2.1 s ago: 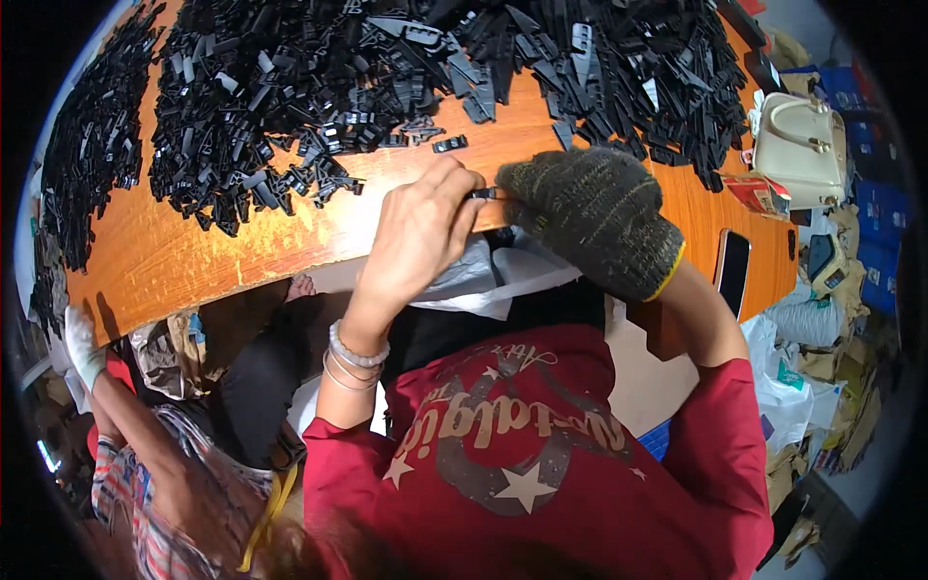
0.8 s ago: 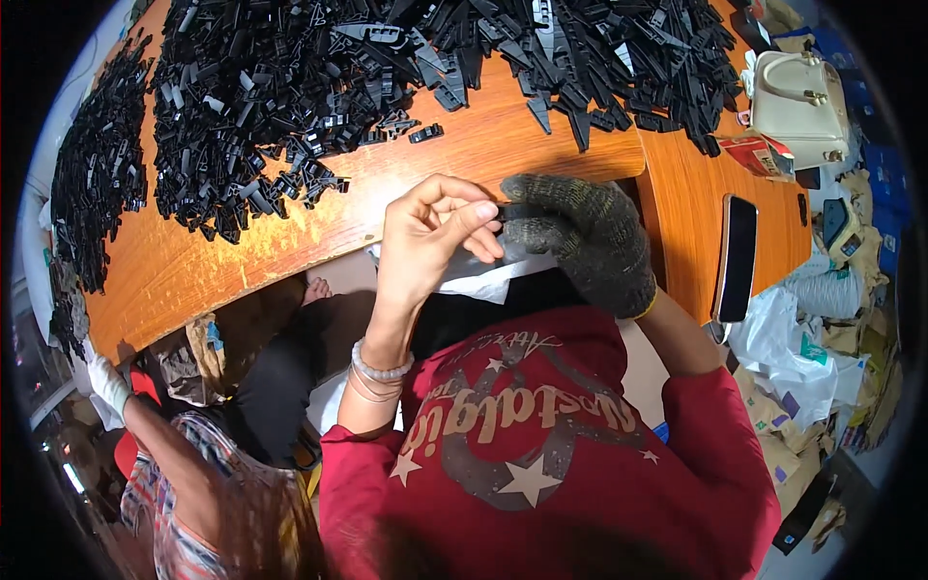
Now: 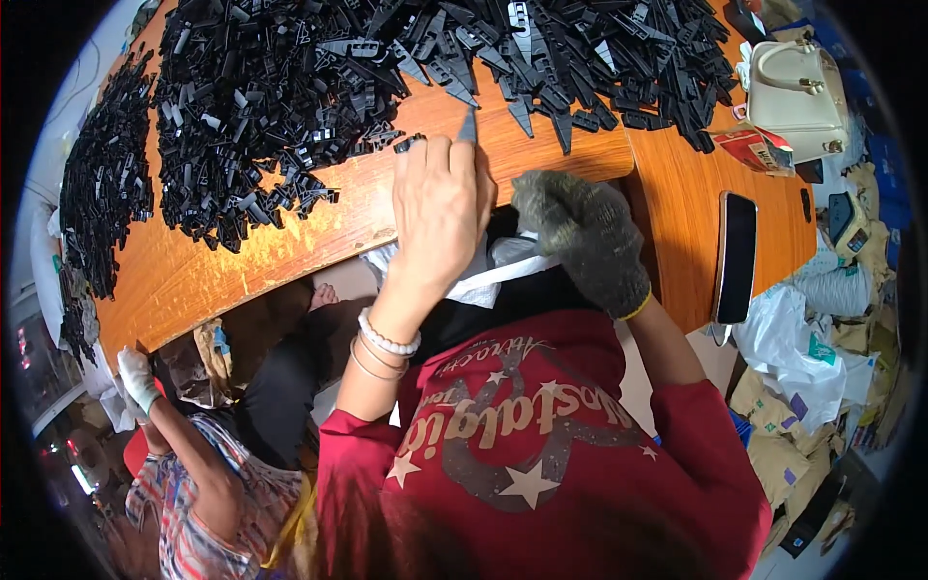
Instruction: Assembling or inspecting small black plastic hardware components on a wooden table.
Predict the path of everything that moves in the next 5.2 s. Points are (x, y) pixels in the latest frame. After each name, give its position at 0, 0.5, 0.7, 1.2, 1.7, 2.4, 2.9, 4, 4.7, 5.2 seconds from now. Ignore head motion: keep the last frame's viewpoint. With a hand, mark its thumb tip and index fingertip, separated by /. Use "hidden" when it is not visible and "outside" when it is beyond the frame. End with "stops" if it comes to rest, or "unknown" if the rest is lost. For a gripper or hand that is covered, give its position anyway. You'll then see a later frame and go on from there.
small black plastic clip: (407, 142) (419, 142) (458, 155) (466, 183) (463, 194) (457, 214) (512, 243) hidden hidden hidden
pointed black plastic piece: (468, 129) (516, 149) (520, 163) (495, 181) (493, 192) (489, 210) (533, 241) hidden hidden hidden
small black plastic clip: hidden hidden hidden hidden hidden hidden hidden (395, 132) (429, 158) (452, 177)
pointed black plastic piece: (457, 87) (457, 87) (457, 87) (457, 87) (457, 87) (457, 87) (457, 87) (501, 176) (485, 175) (474, 175)
left hand: (481, 170)/(467, 152) (441, 143)/(423, 146) (453, 167)/(449, 158) (464, 193)/(464, 179) (461, 201)/(459, 188) (443, 211)/(468, 195) (476, 176)/(465, 165) (393, 143)/(387, 130) (461, 198)/(452, 188) (458, 190)/(456, 176)
right hand: (525, 226)/(516, 197) (514, 213)/(504, 166) (516, 192)/(514, 154) (511, 198)/(502, 171) (478, 226)/(473, 206) (523, 230)/(496, 189) (536, 256)/(521, 224) (498, 199)/(496, 160) (481, 209)/(465, 177) (491, 208)/(485, 178)

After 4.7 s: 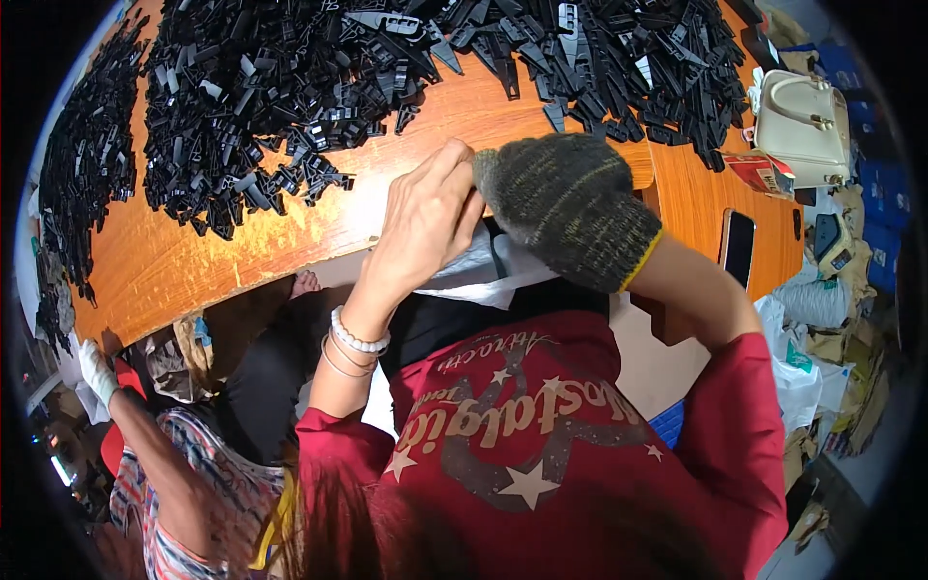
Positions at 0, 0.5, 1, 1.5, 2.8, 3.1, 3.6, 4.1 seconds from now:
small black plastic clip: (454, 148) (478, 170) (509, 200) hidden hidden hidden hidden hidden
pointed black plastic piece: (512, 172) (501, 171) (534, 205) hidden hidden hidden hidden hidden
small black plastic clip: hidden hidden hidden hidden (410, 120) (421, 118) (426, 120) (484, 176)
pointed black plastic piece: (505, 74) (505, 74) (505, 74) (498, 63) (522, 172) (523, 171) (528, 169) (516, 179)
left hand: (484, 193)/(476, 182) (483, 185)/(482, 170) (503, 196)/(487, 212) (509, 89)/(475, 94) (392, 145)/(387, 147) (445, 124)/(404, 146) (419, 123)/(420, 115) (481, 187)/(479, 173)
right hand: (504, 206)/(492, 172) (514, 206)/(509, 174) (523, 232)/(520, 188) (552, 265)/(547, 222) (524, 206)/(523, 165) (522, 206)/(521, 164) (532, 203)/(520, 173) (527, 197)/(521, 162)

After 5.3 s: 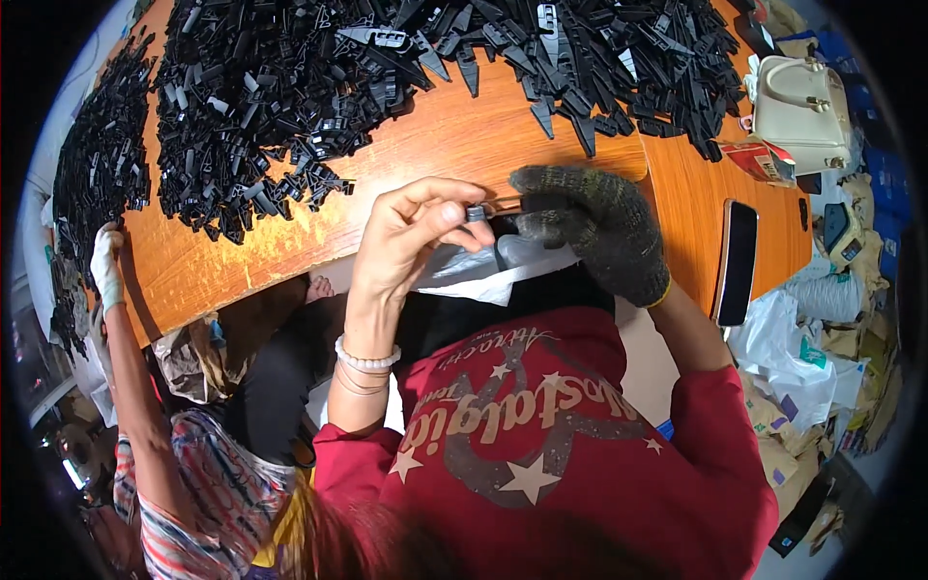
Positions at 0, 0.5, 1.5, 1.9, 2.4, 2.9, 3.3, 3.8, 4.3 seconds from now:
small black plastic clip: (476, 212) (518, 220) hidden hidden hidden hidden hidden hidden hidden
pointed black plastic piece: (510, 204) (544, 219) hidden hidden hidden hidden hidden hidden hidden
small black plastic clip: hidden hidden (382, 100) (430, 154) (474, 182) (479, 185) (486, 190) (479, 187) (472, 183)
pointed black plastic piece: (468, 72) (468, 72) (503, 186) (503, 166) (511, 179) (502, 186) (513, 193) (507, 187) (500, 182)
left hand: (457, 204)/(478, 193) (511, 192)/(495, 187) (408, 92)/(376, 87) (439, 159)/(415, 167) (475, 193)/(470, 178) (481, 196)/(475, 182) (487, 203)/(482, 181) (488, 207)/(485, 186) (477, 193)/(474, 173)
right hand: (543, 226)/(523, 180) (556, 245)/(537, 206) (511, 211)/(488, 195) (522, 192)/(503, 164) (520, 203)/(509, 168) (509, 210)/(510, 179) (555, 223)/(523, 190) (544, 227)/(511, 197) (503, 206)/(507, 176)

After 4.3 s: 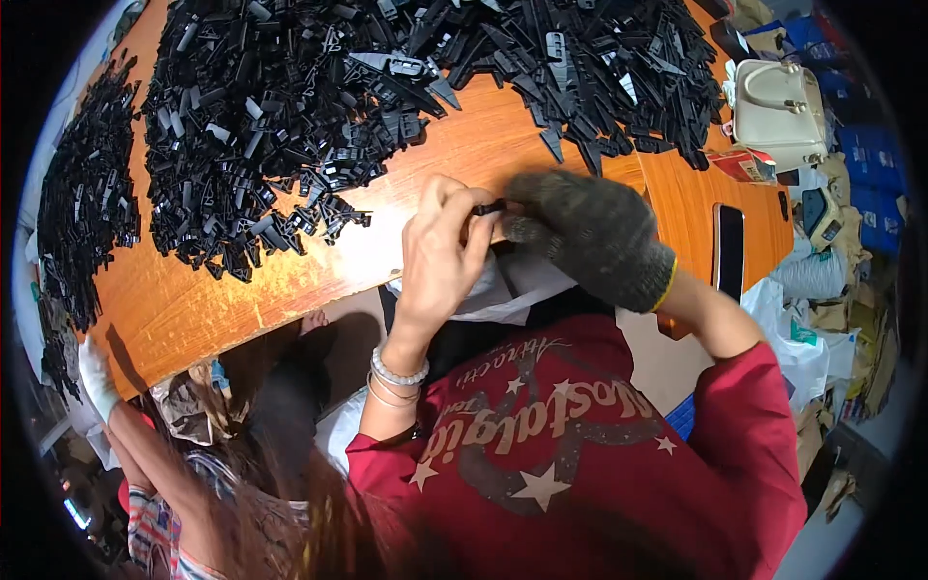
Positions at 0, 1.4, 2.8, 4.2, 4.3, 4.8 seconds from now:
small black plastic clip: hidden hidden (453, 160) (470, 199) (469, 201) (523, 243)
pointed black plastic piece: hidden hidden (497, 192) (499, 193) (500, 197) (544, 243)
left hand: (490, 218)/(486, 199) (431, 122)/(420, 130) (451, 175)/(443, 158) (475, 208)/(468, 196) (476, 211)/(472, 197) (520, 244)/(507, 248)
right hand: (521, 231)/(521, 201) (536, 253)/(515, 228) (516, 222)/(505, 201) (503, 211)/(512, 181) (508, 218)/(514, 188) (538, 268)/(524, 224)

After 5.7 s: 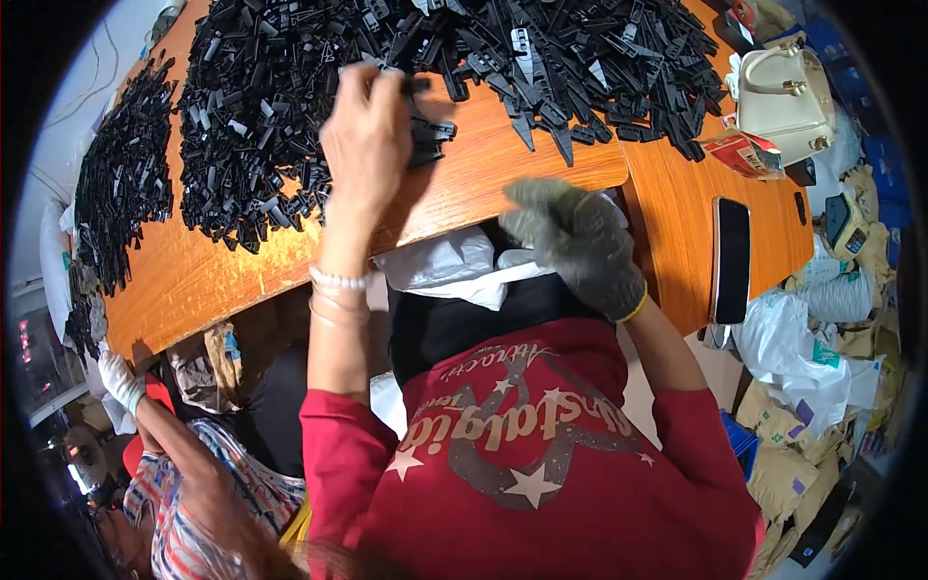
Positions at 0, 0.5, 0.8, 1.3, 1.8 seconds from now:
small black plastic clip: hidden (346, 200) (359, 193) (455, 192) hidden
left hand: (401, 101)/(402, 79) (374, 190)/(343, 182) (376, 181)/(357, 178) (451, 202)/(442, 191) (459, 214)/(453, 201)
right hand: (515, 246)/(502, 215) (497, 217)/(481, 187) (498, 216)/(481, 191) (502, 204)/(490, 178) (510, 199)/(473, 184)

